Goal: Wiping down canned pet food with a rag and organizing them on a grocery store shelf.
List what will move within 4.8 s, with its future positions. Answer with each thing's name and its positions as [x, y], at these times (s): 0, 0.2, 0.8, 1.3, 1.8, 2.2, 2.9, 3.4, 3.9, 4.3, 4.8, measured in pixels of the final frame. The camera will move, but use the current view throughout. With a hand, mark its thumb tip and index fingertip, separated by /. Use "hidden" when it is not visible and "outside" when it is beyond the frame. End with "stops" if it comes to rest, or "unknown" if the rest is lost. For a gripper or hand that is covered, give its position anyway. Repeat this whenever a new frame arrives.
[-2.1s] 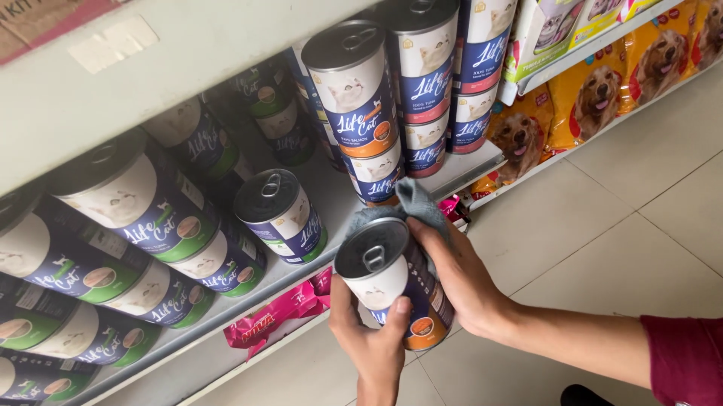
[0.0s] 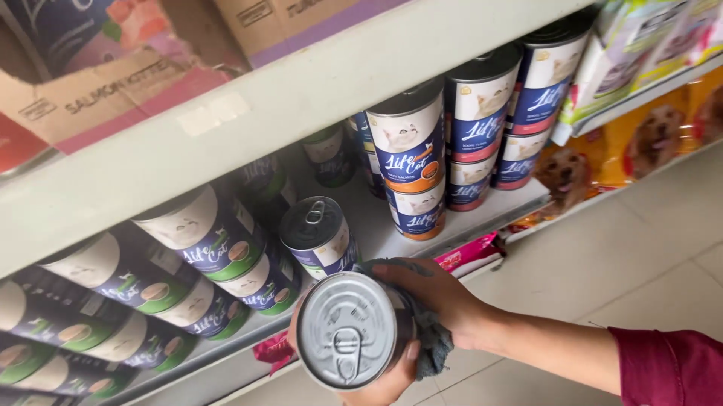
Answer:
blue-grey rag: [429, 338] [412, 346] [378, 345] [335, 245] hidden hidden hidden hidden [348, 261] [445, 338] [458, 297]
blue and orange cat food can: [356, 329] [331, 304] [320, 329] [274, 324] [271, 329] [270, 334] [276, 332] [279, 329] [252, 309] [279, 204] hidden
blue-labelled pull-tab cat food can: hidden hidden hidden hidden hidden hidden hidden hidden [309, 204] [403, 264] [414, 246]
left hand: [403, 387]/[324, 343] [385, 333]/[306, 277] [374, 349]/[353, 306] [315, 333]/[237, 280] [307, 343]/[247, 286] [310, 347]/[241, 293] [313, 345]/[251, 296] [318, 343]/[256, 296] [295, 330]/[219, 281] [332, 219]/[244, 173] [344, 126]/[329, 105]
right hand: [382, 268]/[366, 279] [385, 265]/[368, 277] [326, 277]/[319, 282] [270, 176]/[283, 155] [296, 150]/[296, 129] [287, 138]/[299, 131] [278, 126]/[284, 105] [289, 136]/[300, 129] [302, 253]/[338, 231] [408, 325]/[462, 266] [419, 298]/[450, 260]

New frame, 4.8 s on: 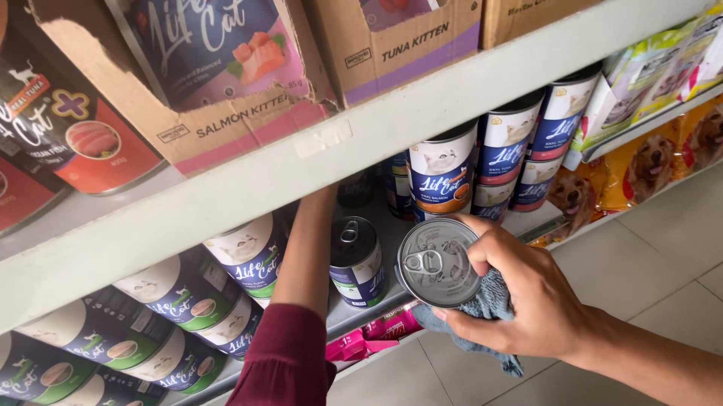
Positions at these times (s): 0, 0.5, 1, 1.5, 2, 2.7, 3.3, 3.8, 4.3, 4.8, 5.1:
blue-grey rag: [486, 310] [484, 296] [477, 303] [377, 250] [361, 227] [400, 277] [423, 299] [422, 300] [363, 242] [325, 252] [320, 264]
blue-labelled pull-tab cat food can: [441, 263] [440, 256] [429, 254] [351, 211] [357, 202] [362, 195] [362, 188] [364, 189] [352, 197] [337, 207] [337, 207]
blue and green cat food can: [357, 262] [357, 262] [357, 262] [357, 262] [357, 262] [357, 262] [357, 262] [357, 262] [348, 278] [353, 288] [356, 293]
left hand: [354, 147]/[339, 126] [368, 136]/[359, 120] [368, 171]/[360, 153] [352, 240]/[313, 181] [336, 220]/[341, 185] [377, 214]/[346, 172] [374, 209]/[343, 172] [379, 207]/[343, 168] [383, 281]/[304, 253] [373, 282]/[350, 265] [376, 281]/[343, 259]
right hand: [446, 313]/[477, 275] [442, 306]/[471, 264] [435, 306]/[470, 267] [345, 247]/[381, 192] [344, 204]/[340, 164] [395, 270]/[380, 229] [416, 293]/[394, 252] [414, 292]/[400, 256] [365, 239]/[376, 204] [319, 291]/[327, 267] [329, 290]/[338, 262]

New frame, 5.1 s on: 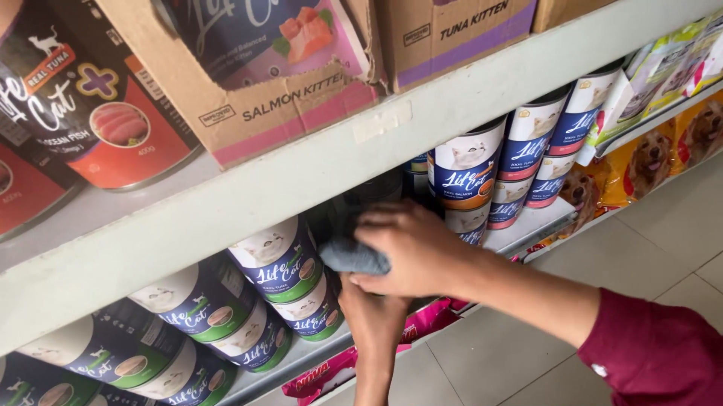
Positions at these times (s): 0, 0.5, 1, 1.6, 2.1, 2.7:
blue-grey rag: [352, 253] [383, 255] [382, 254] [364, 264] [366, 262] [452, 223]
blue and green cat food can: [386, 283] [391, 292] [390, 288] hidden hidden [400, 254]
left hand: [407, 270]/[369, 249] [410, 275]/[377, 247] [406, 271]/[379, 249] [411, 273]/[393, 249] [411, 275]/[395, 253] [430, 265]/[381, 231]
right hand: [364, 279]/[371, 250] [387, 287]/[378, 240] [383, 280]/[383, 244] [383, 310]/[354, 241] [381, 297]/[369, 244] [437, 238]/[434, 213]

